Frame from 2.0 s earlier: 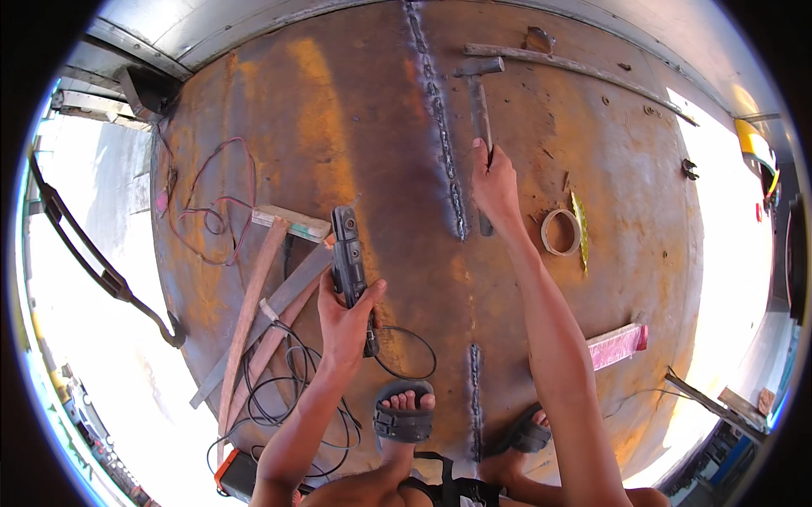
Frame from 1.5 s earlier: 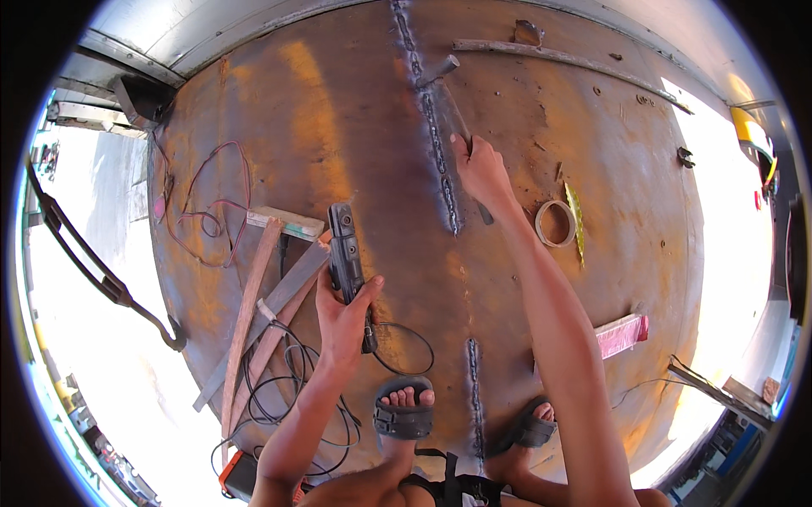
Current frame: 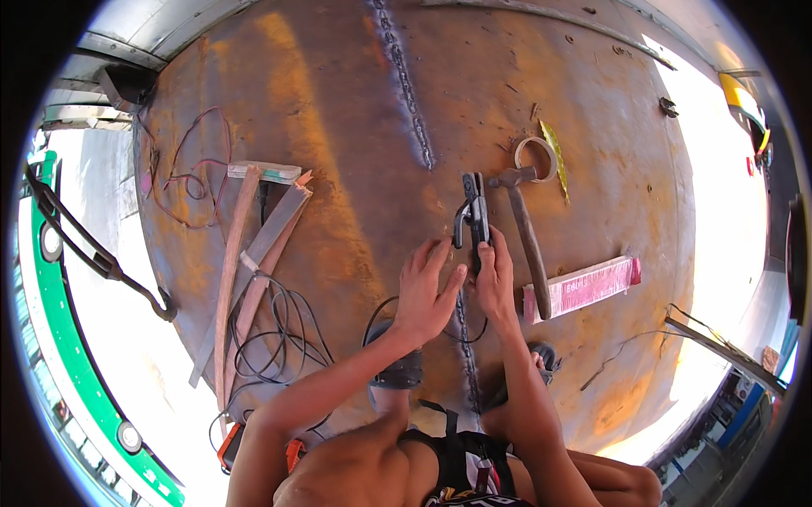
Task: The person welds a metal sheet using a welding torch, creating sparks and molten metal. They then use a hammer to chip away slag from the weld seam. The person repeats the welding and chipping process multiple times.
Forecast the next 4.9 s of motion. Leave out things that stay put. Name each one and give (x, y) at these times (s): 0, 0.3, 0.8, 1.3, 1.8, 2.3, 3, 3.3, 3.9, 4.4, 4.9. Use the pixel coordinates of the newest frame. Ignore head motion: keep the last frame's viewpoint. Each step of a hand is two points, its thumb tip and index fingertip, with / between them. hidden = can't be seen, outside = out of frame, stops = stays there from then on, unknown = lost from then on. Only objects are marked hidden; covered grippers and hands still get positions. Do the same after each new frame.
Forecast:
black electrode holder with cable: (476, 221) (462, 211) (454, 206) (454, 207) (455, 206) (483, 220) (477, 236) (455, 243) (458, 203) (459, 203) (448, 210)
short welding rod stub: hidden (440, 170) (430, 168) (430, 169) (430, 168) (467, 176) (458, 191) (434, 193) (434, 167) stops
left hand: (457, 267)/(442, 236) (463, 269)/(432, 232) (462, 267)/(425, 232) (461, 267)/(425, 232) (460, 267)/(425, 232) (466, 278)/(444, 243) (455, 275)/(443, 246) (439, 266)/(439, 259) (449, 258)/(429, 227) (448, 257)/(429, 226) (438, 245)/(430, 230)
right hand: (476, 244)/(479, 226) (464, 234)/(476, 204) (458, 232)/(472, 200) (459, 234)/(472, 202) (459, 234)/(470, 203) (478, 245)/(491, 225) (475, 266)/(484, 241) (452, 279)/(471, 240) (463, 231)/(473, 200) (462, 231)/(472, 201) (449, 245)/(465, 206)

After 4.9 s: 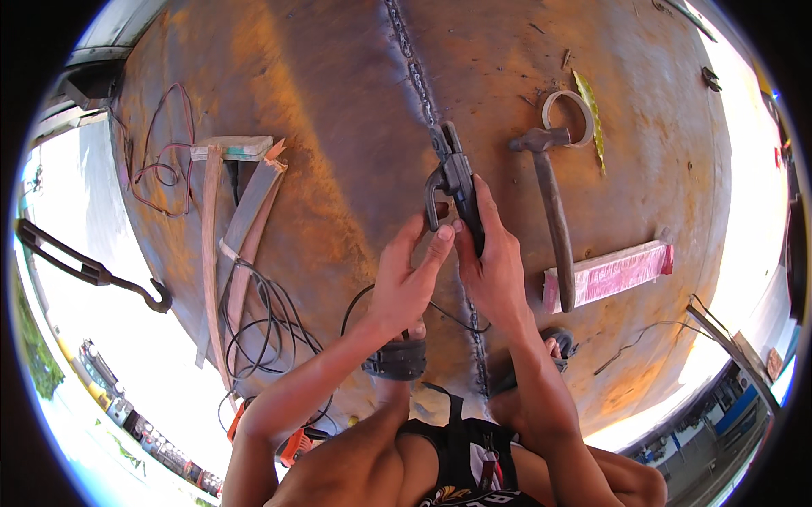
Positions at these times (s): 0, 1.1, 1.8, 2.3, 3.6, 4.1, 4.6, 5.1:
black electrode holder with cable: (458, 181) (369, 213) (361, 206) (358, 207) (362, 204) stops
ball-peen hammer: (552, 204) (528, 207) (497, 178) (485, 173) (498, 175) (504, 174) (490, 177) (499, 178)
roll of masking tape: (567, 119) (556, 151) (581, 147) stops
left hand: (443, 229)/(436, 203) (382, 231)/(375, 215) (371, 226)/(369, 214) (369, 225)/(366, 213) (373, 226)/(370, 212) stops
right hand: (458, 226)/(480, 177) (517, 220)/(542, 213) (488, 194)/(507, 154) (485, 201)/(507, 151) (487, 197)/(506, 152) (486, 199)/(507, 157) (471, 198)/(492, 160) (483, 197)/(503, 157)

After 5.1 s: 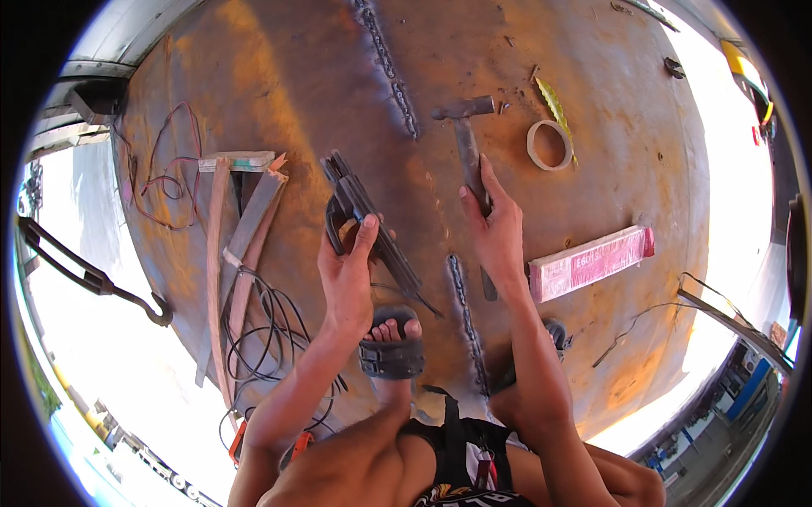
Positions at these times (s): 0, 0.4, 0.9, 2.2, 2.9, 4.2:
black electrode holder with cable: (354, 204) (353, 206) (351, 205) (358, 203) (463, 211) (443, 183)
ball-peen hammer: (472, 176) (455, 184) (474, 175) (536, 193) (538, 203) (538, 203)
left hand: (366, 222)/(363, 213) (366, 222)/(362, 213) (365, 222)/(360, 212) (368, 222)/(362, 214) (461, 255)/(443, 222) (442, 251)/(406, 199)
right hand: (460, 195)/(475, 159) (456, 201)/(468, 160) (470, 191)/(477, 149) (537, 218)/(551, 191) (467, 240)/(472, 210) (450, 218)/(460, 175)

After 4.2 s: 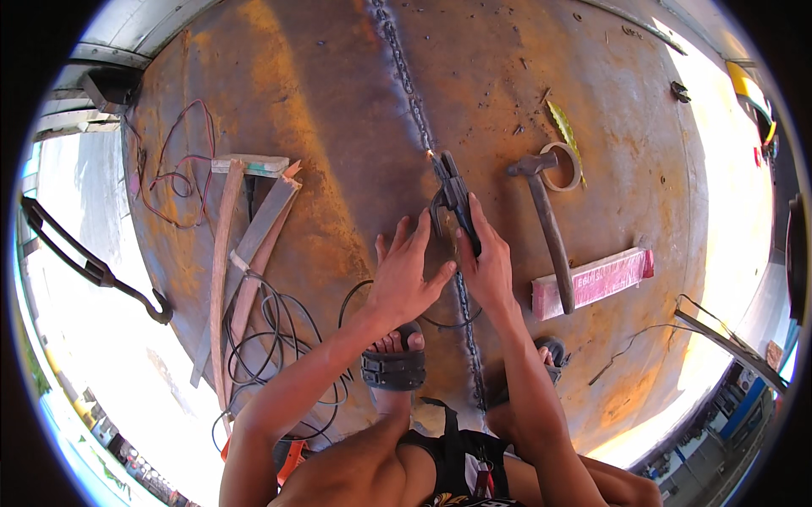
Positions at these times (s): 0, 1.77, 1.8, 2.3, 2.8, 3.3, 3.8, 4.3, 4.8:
black electrode holder with cable: (457, 200) (458, 207) (458, 207) (476, 213) (461, 207) stops
short welding rod stub: (433, 157) hidden hidden (455, 167) (437, 162) (434, 160) hidden hidden hidden
left hand: (452, 267)/(420, 214) (451, 273)/(421, 220) (451, 272)/(421, 219) (466, 284)/(439, 223) (459, 285)/(427, 223) stops
right hand: (461, 235)/(474, 193) (463, 242)/(474, 201) (463, 242)/(474, 201) (474, 243)/(489, 213) (464, 240)/(477, 209) stops

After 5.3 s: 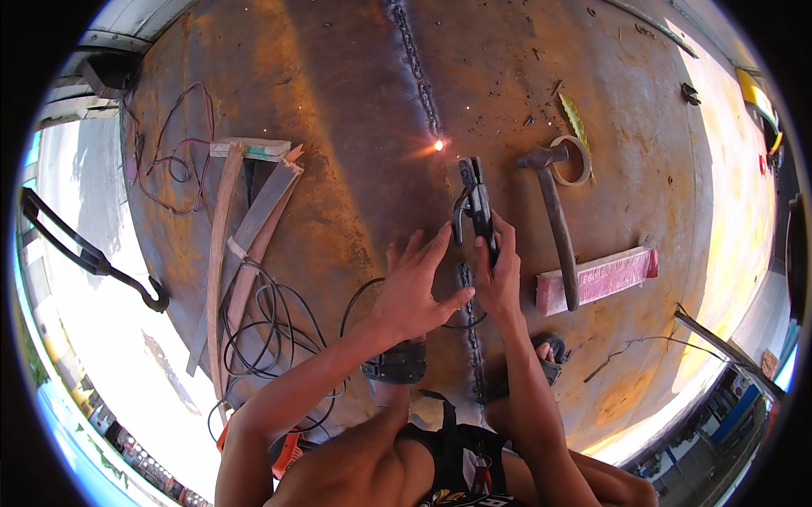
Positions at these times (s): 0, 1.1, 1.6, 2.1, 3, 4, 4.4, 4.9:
black electrode holder with cable: (480, 207) (466, 197) (427, 223) (366, 248) (388, 285) (369, 277) (386, 311) (354, 220)
pink welding rod box: (598, 279) (598, 279) (598, 279) (598, 279) (587, 282) (573, 291) stops
short welding rod stub: (458, 161) (443, 154) hidden hidden hidden hidden hidden hidden
right hand: (481, 239)/(494, 212) (469, 229)/(481, 202) (424, 301)/(440, 248) (400, 349)/(394, 306) (652, 256)/(643, 256) (632, 284)/(625, 274) (621, 286)/(618, 279) (622, 284)/(620, 277)

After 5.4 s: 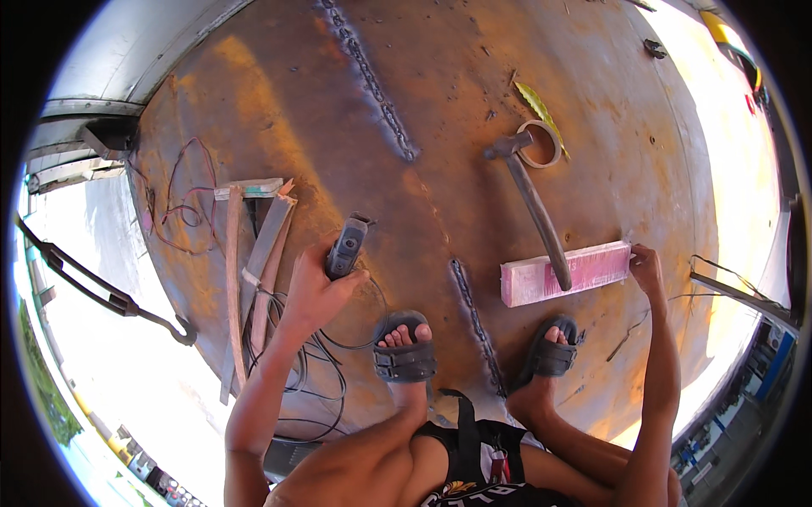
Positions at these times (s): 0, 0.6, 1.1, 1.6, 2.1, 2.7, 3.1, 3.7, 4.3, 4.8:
black electrode holder with cable: (345, 251) (351, 230) (359, 226) (328, 232) (351, 256) (340, 257) (328, 258) (331, 253) (340, 245) (558, 160)
long welding rod: hidden hidden hidden (672, 261) (647, 260) (527, 227) (469, 231) (467, 202) (441, 145) hidden
left hand: (362, 269)/(351, 250) (356, 238)/(346, 243) (348, 242)/(334, 214) (342, 250)/(330, 226) (372, 273)/(350, 245) (360, 262)/(349, 263) (362, 259)/(348, 274) (363, 261)/(347, 273) (373, 260)/(342, 252) (602, 218)/(543, 206)
right hand: (634, 262)/(628, 253) (635, 260)/(629, 251) (633, 260)/(628, 251) (713, 268)/(711, 263) (662, 251)/(658, 256) (524, 227)/(516, 208) (450, 251)/(416, 223) (430, 231)/(401, 206) (448, 162)/(429, 128) (559, 270)/(540, 156)

